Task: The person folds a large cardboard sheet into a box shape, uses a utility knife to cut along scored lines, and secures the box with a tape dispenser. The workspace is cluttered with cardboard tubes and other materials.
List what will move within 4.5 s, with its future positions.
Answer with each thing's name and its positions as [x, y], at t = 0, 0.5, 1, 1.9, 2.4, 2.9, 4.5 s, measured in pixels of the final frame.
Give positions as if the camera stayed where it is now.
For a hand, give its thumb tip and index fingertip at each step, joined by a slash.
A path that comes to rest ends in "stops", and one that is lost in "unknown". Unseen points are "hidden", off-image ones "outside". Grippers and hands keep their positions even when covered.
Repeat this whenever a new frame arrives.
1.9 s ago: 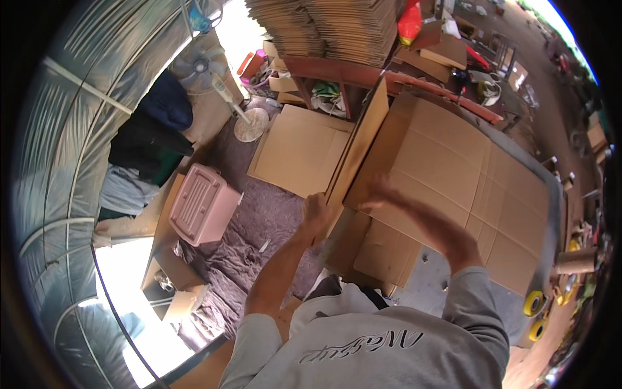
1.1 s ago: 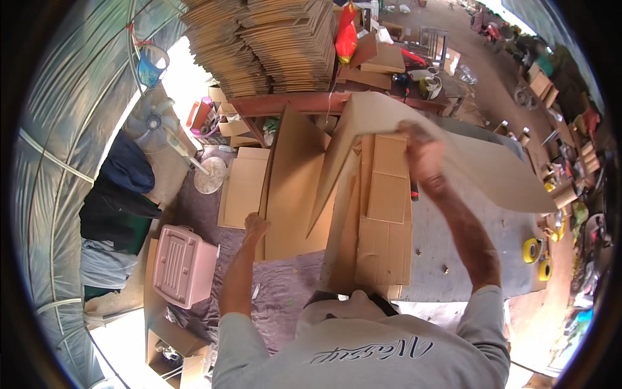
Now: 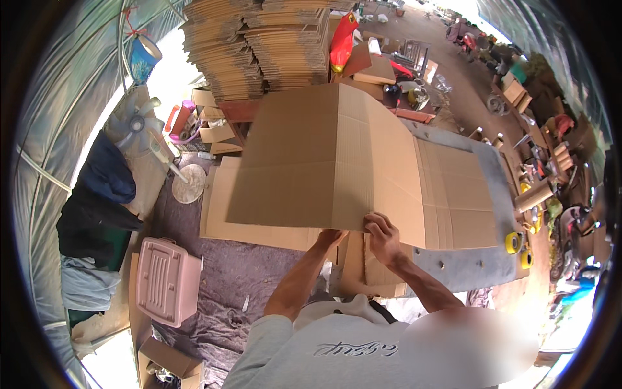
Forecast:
large creased cardboard sheet: [369, 170] [388, 174] [390, 178] [397, 165] stops
smaller folded cardboard piece: [335, 251] [333, 248] [334, 245] [322, 247] [334, 230] hidden hidden
left hand: [344, 222]/[341, 214] [335, 259]/[331, 238] [338, 259]/[331, 237] [313, 244]/[309, 244] [338, 237]/[327, 226] [303, 315]/[298, 315] [459, 306]/[454, 304]
right hand: [374, 229]/[371, 226] [364, 228]/[359, 210] [400, 245]/[409, 223] [414, 340]/[415, 336] [399, 334]/[400, 331] [388, 357]/[388, 356] [477, 354]/[475, 353]

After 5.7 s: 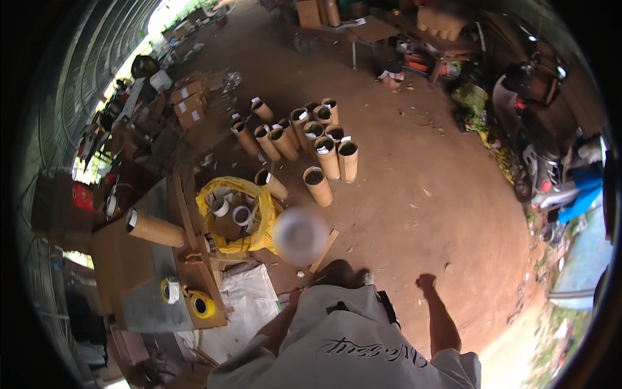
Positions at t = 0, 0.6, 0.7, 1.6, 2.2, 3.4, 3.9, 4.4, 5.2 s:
large creased cardboard sheet: [121, 258] [121, 258] [121, 258] [121, 258] [121, 258] [121, 258] [121, 258] [121, 258] [143, 278]
left hand: [306, 294]/[305, 297] [367, 192]/[366, 196] [371, 160]/[371, 163] [358, 122]/[359, 123] [306, 98]/[309, 97] [225, 110]/[228, 112] [224, 114]/[226, 115] [206, 152]/[207, 156] [174, 178]/[177, 181]
right hand: [419, 269]/[417, 272] [446, 230]/[445, 232] [445, 214]/[445, 216] [376, 67]/[376, 69] [320, 62]/[320, 63] [216, 94]/[218, 95] [161, 148]/[161, 148] [146, 191]/[147, 193] [131, 247]/[133, 249]

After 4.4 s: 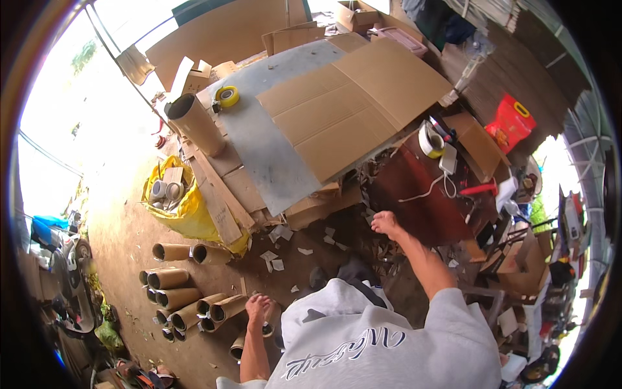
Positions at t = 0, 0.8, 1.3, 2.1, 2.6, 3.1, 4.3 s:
large creased cardboard sheet: [352, 107] [355, 103] [339, 119] [340, 125] stops
taped cardboard tube: [197, 124] [197, 124] [197, 124] [197, 122] [210, 105] [277, 125] [280, 138]
left hand: [261, 296]/[262, 293] [283, 244]/[281, 244] [199, 157]/[180, 166] [212, 137]/[187, 128] [219, 123]/[201, 108] [291, 139]/[282, 119] [271, 155]/[261, 130]
right hand: [374, 220]/[372, 218] [384, 133]/[385, 135] [365, 164]/[364, 161] [279, 146]/[281, 144] [211, 132]/[212, 128] [293, 156]/[291, 158] [454, 166]/[456, 159]

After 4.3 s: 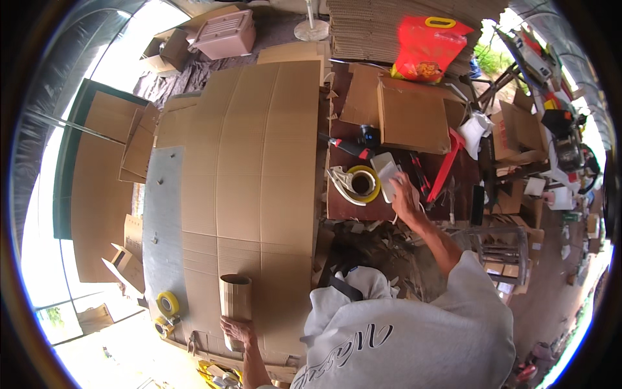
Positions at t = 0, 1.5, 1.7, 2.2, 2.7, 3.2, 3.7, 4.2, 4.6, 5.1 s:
red and black utility knife: [420, 173] [420, 173] [420, 173] [420, 173] [420, 173] [420, 173] [420, 173] [425, 175] [308, 249] [242, 277]
left hand: [247, 319]/[219, 316] [243, 334]/[244, 336] [245, 333]/[244, 337] [245, 335]/[232, 348] [251, 326]/[221, 322] [246, 330]/[216, 322] [243, 331]/[213, 322] [244, 331]/[214, 321] [243, 325]/[215, 318] [248, 325]/[218, 319]
right hand: [397, 188]/[394, 183] [241, 286]/[238, 267] [240, 286]/[237, 269] [245, 289]/[240, 268] [282, 297]/[275, 281] [383, 233]/[384, 229] [425, 177]/[429, 170] [419, 187]/[428, 183] [325, 241]/[322, 240] [258, 270]/[248, 260]

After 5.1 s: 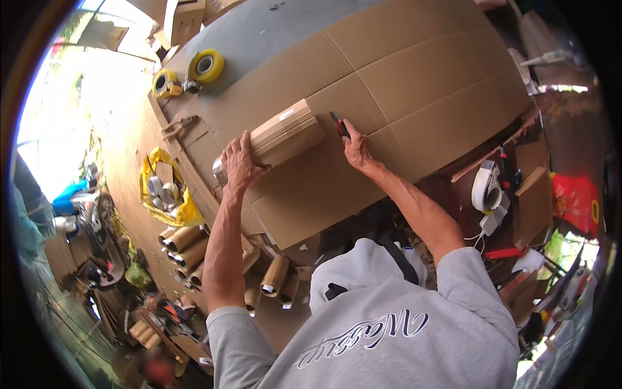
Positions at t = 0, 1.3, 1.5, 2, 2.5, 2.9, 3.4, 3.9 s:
taped cardboard tube: [272, 141] [271, 142] [271, 139] [271, 141] [271, 141] [270, 147] [274, 147] [280, 152]
red and black utility knife: [340, 127] [330, 117] [329, 115] [328, 115] [327, 114] [323, 108] [302, 74] [297, 68]
left hand: [267, 168]/[247, 131] [266, 168]/[244, 132] [267, 166]/[243, 131] [267, 166]/[245, 132] [264, 167]/[233, 144] [254, 179]/[216, 189] [260, 182]/[230, 190] [263, 185]/[237, 194]
right hand: [344, 137]/[346, 120] [337, 130]/[337, 112] [337, 127]/[336, 110] [337, 128]/[337, 108] [338, 129]/[337, 109] [333, 120]/[332, 98] [310, 83]/[308, 63] [306, 76]/[303, 58]

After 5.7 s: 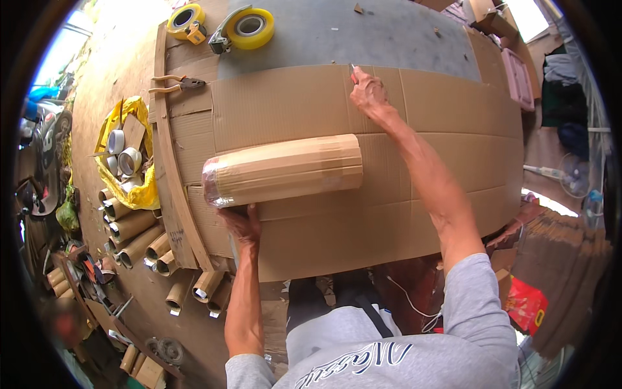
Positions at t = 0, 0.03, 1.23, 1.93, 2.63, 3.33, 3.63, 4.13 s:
red and black utility knife: [355, 77] [354, 76] [357, 76] [359, 80] [361, 85] [359, 95] [362, 104] [363, 118]
left hand: [252, 202]/[213, 199] [252, 202]/[214, 198] [271, 161]/[251, 133] [341, 91]/[344, 69] stops
right hand: [355, 86]/[356, 74] [355, 83]/[356, 74] [362, 79]/[359, 78] [363, 99]/[361, 74] [366, 98]/[361, 81] [367, 108]/[362, 91] [369, 116]/[364, 99] [370, 131]/[364, 114]

